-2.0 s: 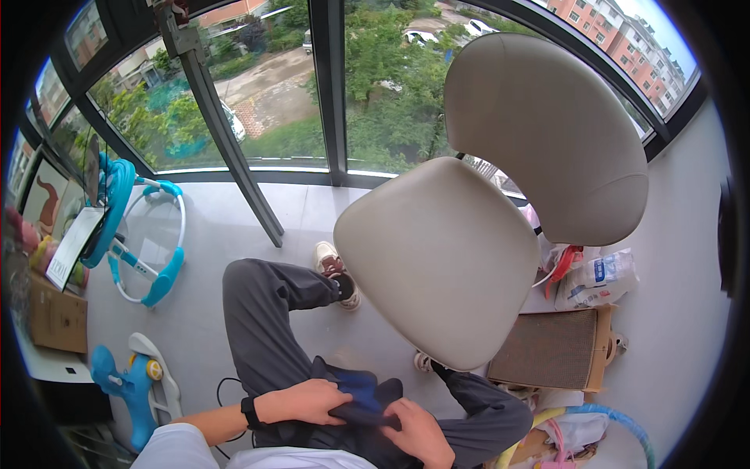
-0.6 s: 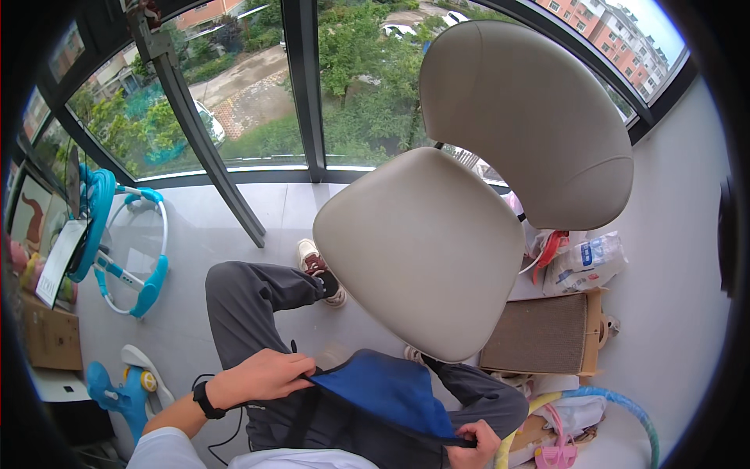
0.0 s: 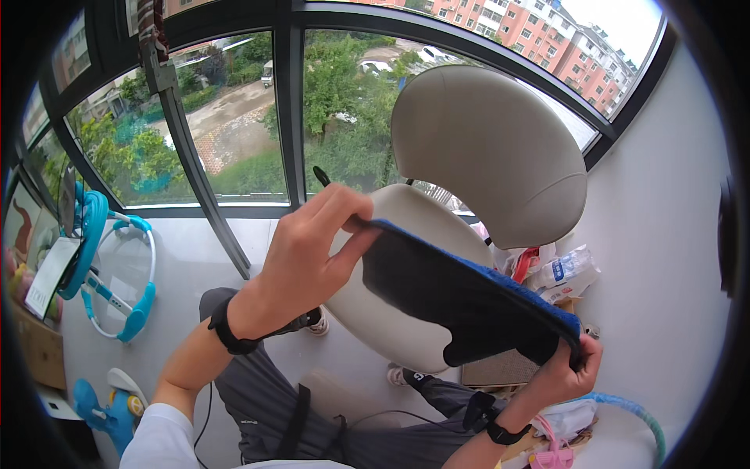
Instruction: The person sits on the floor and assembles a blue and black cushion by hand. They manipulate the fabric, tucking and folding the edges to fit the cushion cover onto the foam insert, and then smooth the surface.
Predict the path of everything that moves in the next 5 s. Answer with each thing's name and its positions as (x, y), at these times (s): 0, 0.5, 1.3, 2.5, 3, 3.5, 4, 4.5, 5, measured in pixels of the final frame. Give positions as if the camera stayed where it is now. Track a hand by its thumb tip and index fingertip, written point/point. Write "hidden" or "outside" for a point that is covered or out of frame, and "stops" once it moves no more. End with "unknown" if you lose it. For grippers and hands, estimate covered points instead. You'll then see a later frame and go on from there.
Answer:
blue and black cloth: (466, 298) (405, 313) (360, 415) (403, 328) (411, 309) (410, 312) (406, 310) (405, 324) (373, 405)
left hand: (365, 237)/(360, 220) (318, 334)/(320, 325) (254, 374)/(249, 364) (301, 345)/(301, 337) (377, 287)/(386, 259) (382, 303)/(392, 273) (369, 271)/(376, 263) (310, 343)/(312, 330) (269, 354)/(276, 340)
right hand: (561, 324)/(567, 346) (450, 394)/(451, 384) (479, 468)/(482, 459) (459, 412)/(461, 405) (456, 323)/(470, 307) (428, 334)/(452, 310) (459, 317)/(470, 309) (464, 402)/(470, 393) (489, 441)/(489, 431)

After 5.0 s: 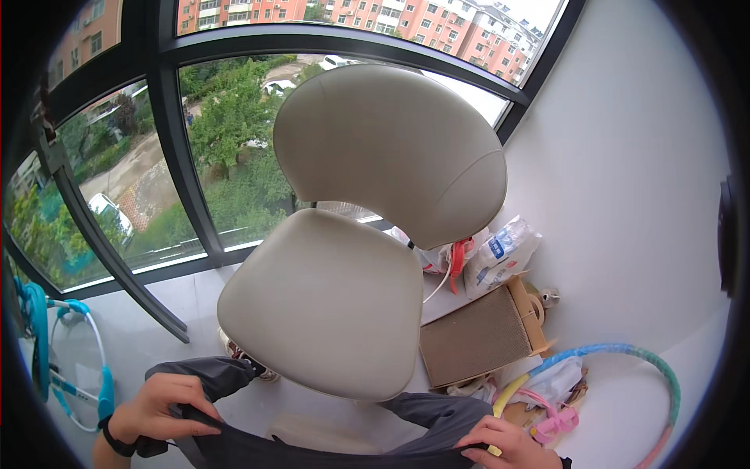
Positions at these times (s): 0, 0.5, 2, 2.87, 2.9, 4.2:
blue and black cloth: (328, 458) (371, 267) (339, 334) stops
left hand: (213, 432)/(214, 417) (227, 303)/(226, 291) (243, 345)/(244, 340) (249, 321)/(247, 306) (249, 317)/(249, 299) (281, 326)/(274, 318)
right hand: (467, 456)/(463, 447) (503, 336)/(505, 325) (428, 368)/(423, 365) (421, 339)/(421, 335) (420, 334)/(421, 329) (410, 343)/(413, 339)

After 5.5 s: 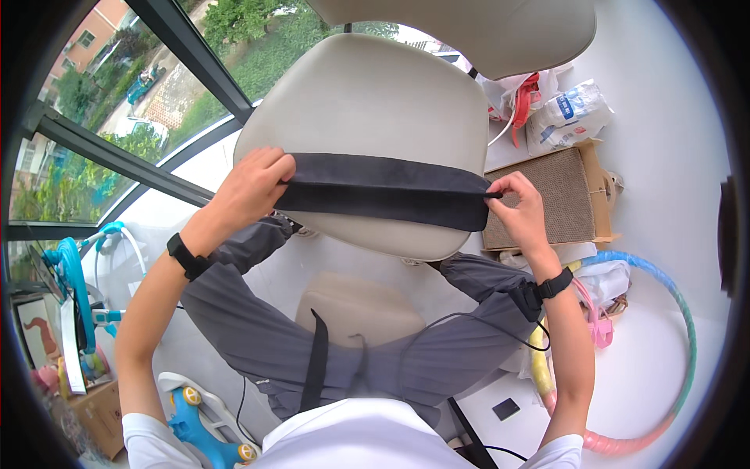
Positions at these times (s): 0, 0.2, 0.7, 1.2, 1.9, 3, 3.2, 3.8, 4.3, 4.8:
blue and black cloth: (384, 189) (385, 188) (381, 191) (375, 192) (373, 183) (366, 185) (373, 181) (381, 182) (377, 186) (378, 191)
left hand: (279, 183)/(280, 174) (280, 198)/(287, 193) (283, 200)/(284, 185) (279, 157)/(274, 157) (269, 172)/(286, 150) (277, 175)/(285, 164) (285, 180)/(292, 158) (285, 187)/(294, 177) (330, 190)/(330, 155) (329, 201)/(335, 158)
right hand: (491, 199)/(494, 191) (487, 219)/(485, 213) (480, 228)/(481, 221) (477, 189)/(480, 186) (458, 217)/(459, 199) (477, 203)/(479, 198) (467, 219)/(468, 210) (467, 216)/(469, 209) (433, 200)/(447, 171) (431, 204)/(450, 169)

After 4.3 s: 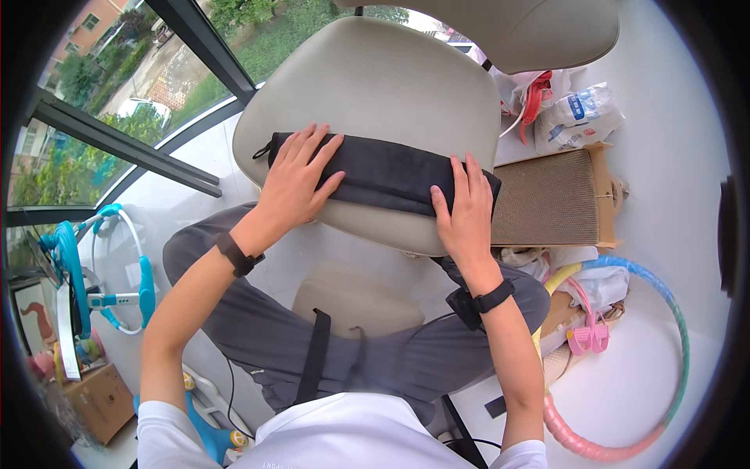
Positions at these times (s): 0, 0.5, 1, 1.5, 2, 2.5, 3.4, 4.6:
blue and black cloth: (384, 174) (385, 179) (384, 169) (384, 170) (376, 169) (384, 176) (385, 162) (385, 156)
left hand: (336, 176)/(337, 139) (334, 187)/(342, 143) (307, 187)/(294, 155) (286, 152)/(281, 152) (276, 150)/(278, 139) (258, 129)/(259, 133) (273, 203)/(273, 188) (328, 228)/(309, 190)
right hand: (441, 191)/(457, 163) (438, 196)/(460, 160) (374, 213)/(390, 177) (395, 211)/(400, 184) (471, 188)/(477, 181) (454, 193)/(460, 185) (478, 245)/(483, 238) (428, 256)/(444, 225)

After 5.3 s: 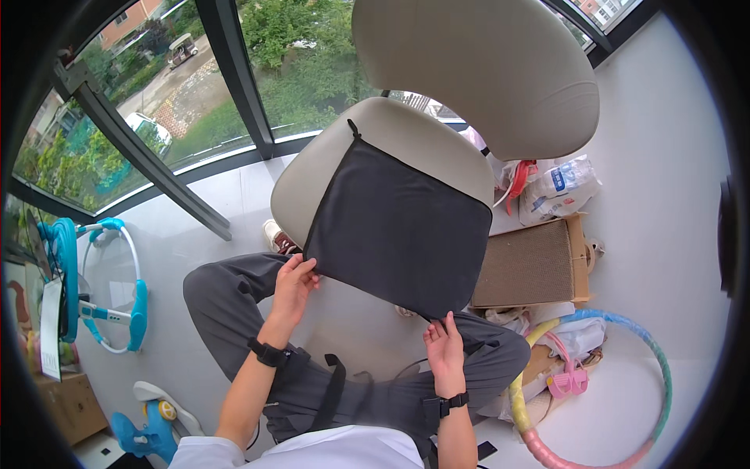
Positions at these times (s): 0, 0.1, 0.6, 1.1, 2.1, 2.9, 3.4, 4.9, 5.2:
left hand: (312, 260)/(307, 260) (307, 260)/(302, 259) (284, 242)/(285, 249) (308, 206)/(303, 195) (284, 206)/(284, 212) (310, 203)/(314, 189) (306, 186)/(307, 180) (342, 162)/(346, 143) (343, 165)/(336, 150)
right hand: (452, 313)/(445, 317) (450, 313)/(445, 319) (476, 319)/(466, 324) (474, 278)/(480, 271) (465, 293)/(465, 291) (463, 267)/(466, 265) (477, 266)/(477, 263) (477, 230)/(487, 214) (484, 226)/(487, 221)

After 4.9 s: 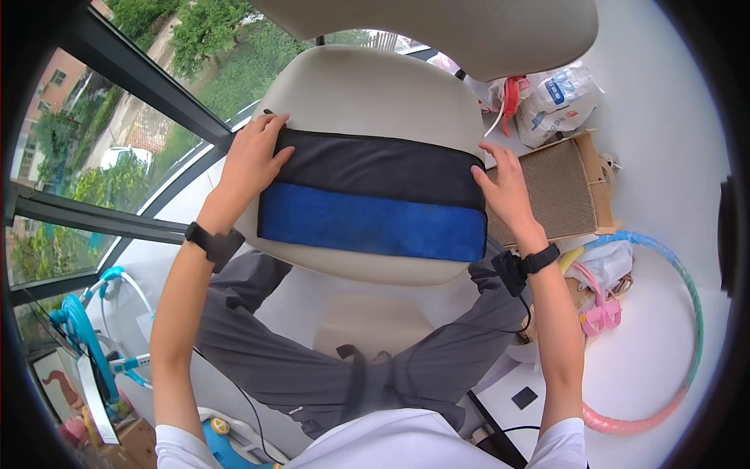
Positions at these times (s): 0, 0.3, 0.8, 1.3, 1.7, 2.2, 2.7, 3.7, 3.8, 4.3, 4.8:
blue and black cloth: (375, 195) (375, 193) (377, 189) (382, 189) (377, 192) (376, 189) (377, 186) (379, 215) stops
left hand: (287, 139)/(285, 116) (293, 139)/(280, 126) (358, 192)/(360, 152) (329, 176)/(322, 136) (375, 182)/(380, 139) (378, 181)/(387, 143) (350, 167)/(346, 126) (269, 200)/(267, 193) (271, 222)/(269, 216) (277, 225)/(270, 201) (319, 194)/(312, 158)
right hand: (472, 172)/(480, 151) (480, 164)/(483, 157) (379, 205)/(386, 164) (451, 175)/(476, 157) (379, 182)/(401, 143) (375, 187)/(400, 148) (408, 173)/(440, 140) (497, 217)/(498, 206) (486, 241)/(486, 232) (478, 238)/(487, 220) (429, 204)/(454, 172)

